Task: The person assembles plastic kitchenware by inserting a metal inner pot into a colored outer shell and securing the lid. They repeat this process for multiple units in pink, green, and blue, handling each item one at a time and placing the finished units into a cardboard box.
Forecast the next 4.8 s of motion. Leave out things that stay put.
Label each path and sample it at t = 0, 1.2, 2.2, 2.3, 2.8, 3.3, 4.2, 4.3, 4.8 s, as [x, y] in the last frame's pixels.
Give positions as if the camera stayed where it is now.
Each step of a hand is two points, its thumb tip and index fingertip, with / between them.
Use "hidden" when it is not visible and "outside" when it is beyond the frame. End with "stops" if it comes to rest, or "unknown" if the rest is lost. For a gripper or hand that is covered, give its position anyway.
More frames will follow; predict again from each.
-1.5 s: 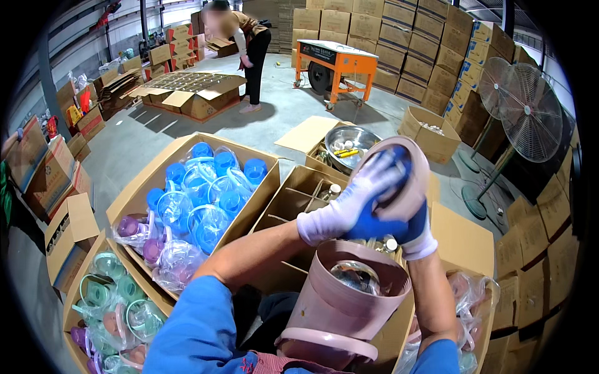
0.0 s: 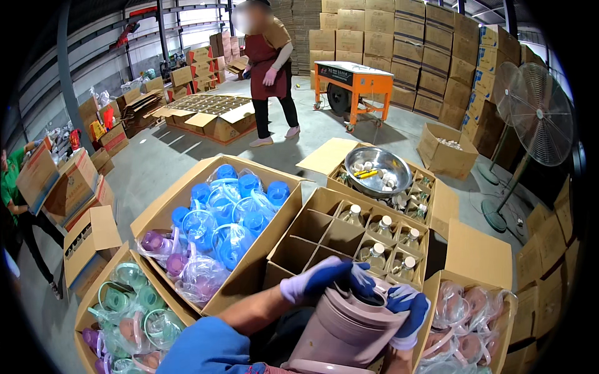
pink thermos shell: [339, 338] [353, 346] [340, 346] [348, 341] [350, 342] [349, 329] [346, 332] [345, 332] [345, 324]
pink thermos base lid: [363, 295] [365, 299] [364, 288] [371, 285] [383, 294] [372, 289] [362, 283] [361, 283] [367, 278]
clear plastic bag: hidden hidden hidden hidden hidden hidden outside outside [393, 245]
left hand: [354, 284]/[367, 285] [372, 334]/[387, 309] [335, 280]/[345, 276] [342, 273]/[354, 275] [371, 300]/[386, 293] [348, 281]/[363, 271] [329, 291]/[340, 273] [331, 293]/[342, 275] [378, 212]/[385, 211]
right hand: [422, 295]/[394, 310] [429, 295]/[396, 308] [399, 297]/[382, 276] [430, 288]/[393, 271] [422, 261]/[383, 271] [430, 274]/[389, 281] outside outside [403, 242]/[406, 231]

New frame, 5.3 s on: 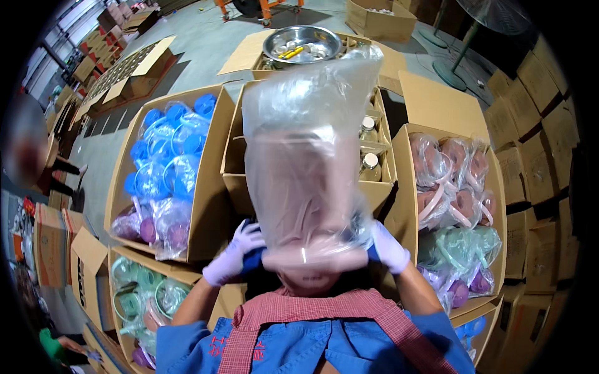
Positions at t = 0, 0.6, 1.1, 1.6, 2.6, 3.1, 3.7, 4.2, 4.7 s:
pink thermos shell: [307, 206] [273, 259] [226, 207] [126, 256] [124, 316] [135, 303] stops
pink thermos base lid: [301, 140] [221, 157] [189, 166] [109, 277] hidden hidden hidden hidden hidden
clear plastic bag: [307, 159] [236, 273] [192, 227] [125, 269] [129, 304] [140, 300] [140, 300] [140, 300] hidden
green thermos shell: [148, 280] [148, 280] [153, 284] [122, 313] [117, 350] [112, 302] [336, 202] [333, 217] [345, 151]
green thermos base lid: hidden hidden hidden hidden hidden hidden [345, 127] [338, 158] [345, 117]
left hand: [264, 255]/[269, 246] [357, 334]/[358, 326] [128, 303]/[124, 306] outside/[98, 373] unknown
right hand: [347, 247]/[342, 229] [379, 294]/[372, 274] [231, 213]/[239, 213] [120, 228]/[131, 233] [102, 301]/[102, 294] [122, 208]/[119, 222] [391, 122]/[375, 140] [385, 151]/[357, 157] [391, 115]/[364, 105]

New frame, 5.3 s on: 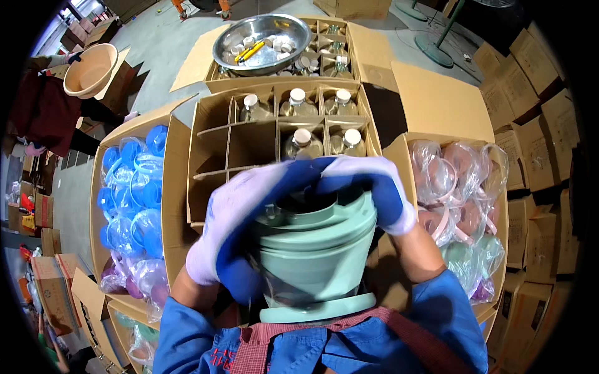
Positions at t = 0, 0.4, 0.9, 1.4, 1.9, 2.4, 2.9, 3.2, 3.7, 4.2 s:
green thermos shell: [314, 271] [337, 261] [318, 258] [318, 258] [303, 334] [301, 326] [304, 312] [306, 329] [304, 325] [305, 322]
green thermos base lid: [309, 208] [335, 184] [356, 129] [341, 179] [347, 190] [355, 204] [275, 128] [308, 299] [297, 296] [305, 285]
silver thermos liner: [302, 145] [302, 145] [302, 145] [299, 133] [266, 248] [309, 283] [301, 279] hidden hidden hidden
left hand: [286, 221]/[289, 138] [297, 174]/[314, 135] [281, 101]/[291, 92] [303, 132]/[296, 110] [117, 136]/[131, 32] [310, 296]/[319, 263] [229, 149]/[242, 121] [276, 343]/[299, 308] [224, 270]/[286, 275] [269, 327]/[292, 307]
right hand: [358, 186]/[320, 177] [352, 163]/[342, 135] [396, 121]/[370, 106] [362, 174]/[377, 153] [358, 189]/[314, 155] [347, 192]/[327, 173] [413, 131]/[364, 128] [388, 215]/[320, 257] [362, 301]/[338, 290] [377, 213]/[326, 241]

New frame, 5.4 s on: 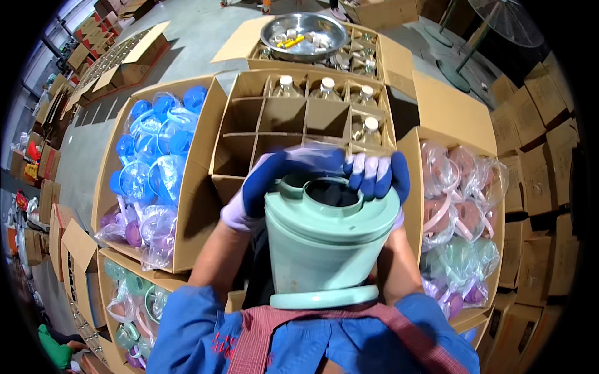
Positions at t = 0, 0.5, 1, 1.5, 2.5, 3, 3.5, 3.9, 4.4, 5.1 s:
green thermos shell: [323, 257] [328, 258] [334, 257] [331, 254] [379, 276] [464, 299] [439, 263] stops
green thermos base lid: [331, 198] [335, 198] [355, 196] [350, 188] [348, 210] [437, 283] hidden hidden hidden hidden
blue thermos shell: [168, 180] [168, 180] [168, 180] [168, 180] [168, 180] [168, 180] [168, 180] [172, 193] [70, 223] [297, 243]
blue thermos base lid: hidden hidden hidden hidden hidden hidden hidden hidden [143, 196] [405, 202]
clear plastic bag: hidden hidden hidden hidden hidden hidden [173, 183] [170, 197] [66, 286] [343, 307]
left hand: [290, 178]/[317, 178] [305, 209]/[330, 173] [327, 206]/[351, 182] [304, 204]/[328, 182] [354, 141]/[355, 153] [435, 218]/[435, 209] [155, 209]/[148, 202] [166, 198]/[167, 188] [26, 266]/[24, 249] [214, 309]/[221, 295]
right hand: [400, 153]/[383, 195] [435, 179]/[373, 159] [423, 151]/[362, 165] [419, 157]/[357, 162] [396, 362]/[426, 333] [508, 341]/[517, 324] [440, 288]/[436, 276] [430, 259]/[430, 241] [249, 207]/[256, 174] [451, 173]/[435, 155]

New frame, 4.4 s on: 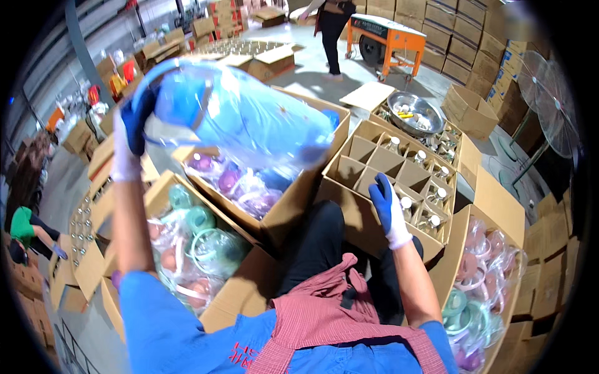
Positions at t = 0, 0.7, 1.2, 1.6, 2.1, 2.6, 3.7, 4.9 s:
blue thermos shell: [239, 112] [400, 230] [415, 225] [428, 205] [429, 184] [428, 174] [415, 218] [437, 191]
blue thermos base lid: [323, 138] [463, 207] [412, 182] [438, 184] [435, 172] [440, 161] hidden [437, 168]
silver thermos liner: [392, 147] [392, 147] [392, 147] [392, 147] [392, 147] [392, 147] [439, 140] [437, 183]
clear plastic bag: [253, 126] [402, 287] stops
left hand: [148, 97]/[156, 89] [303, 253]/[314, 246] [410, 194]/[426, 189] [432, 179]/[445, 169] [423, 179]/[434, 157] [427, 138]/[432, 139] [432, 109]/[436, 97] [420, 164]/[431, 155]
right hand: [369, 191]/[376, 177] [486, 209]/[479, 202] [419, 199]/[420, 189] [449, 183]/[438, 178] [451, 175]/[441, 170] [454, 165]/[445, 161] [455, 175]/[442, 162] [481, 171]/[454, 160]

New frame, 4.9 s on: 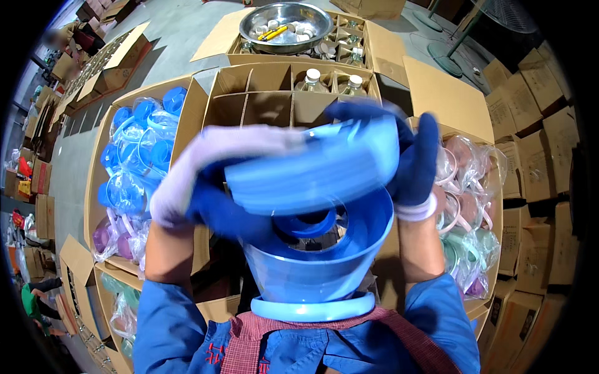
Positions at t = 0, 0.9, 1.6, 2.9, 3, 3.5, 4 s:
blue thermos shell: [314, 266] [310, 295] outside [313, 307] [288, 311] [320, 264] [285, 294]
blue thermos base lid: [314, 168] [316, 209] [301, 294] [328, 183] [293, 191] [344, 150] [306, 189]
left hand: [251, 215]/[283, 154] [270, 236]/[290, 209] [266, 319]/[313, 306] [253, 180]/[264, 139] [239, 222]/[255, 180] [322, 250]/[335, 223] [226, 267]/[249, 238]
right hand: [433, 116]/[359, 104] [385, 189]/[358, 199] [421, 337]/[368, 332] [439, 196]/[373, 175] [411, 224]/[321, 205] [419, 120]/[364, 124] [407, 164]/[327, 179]

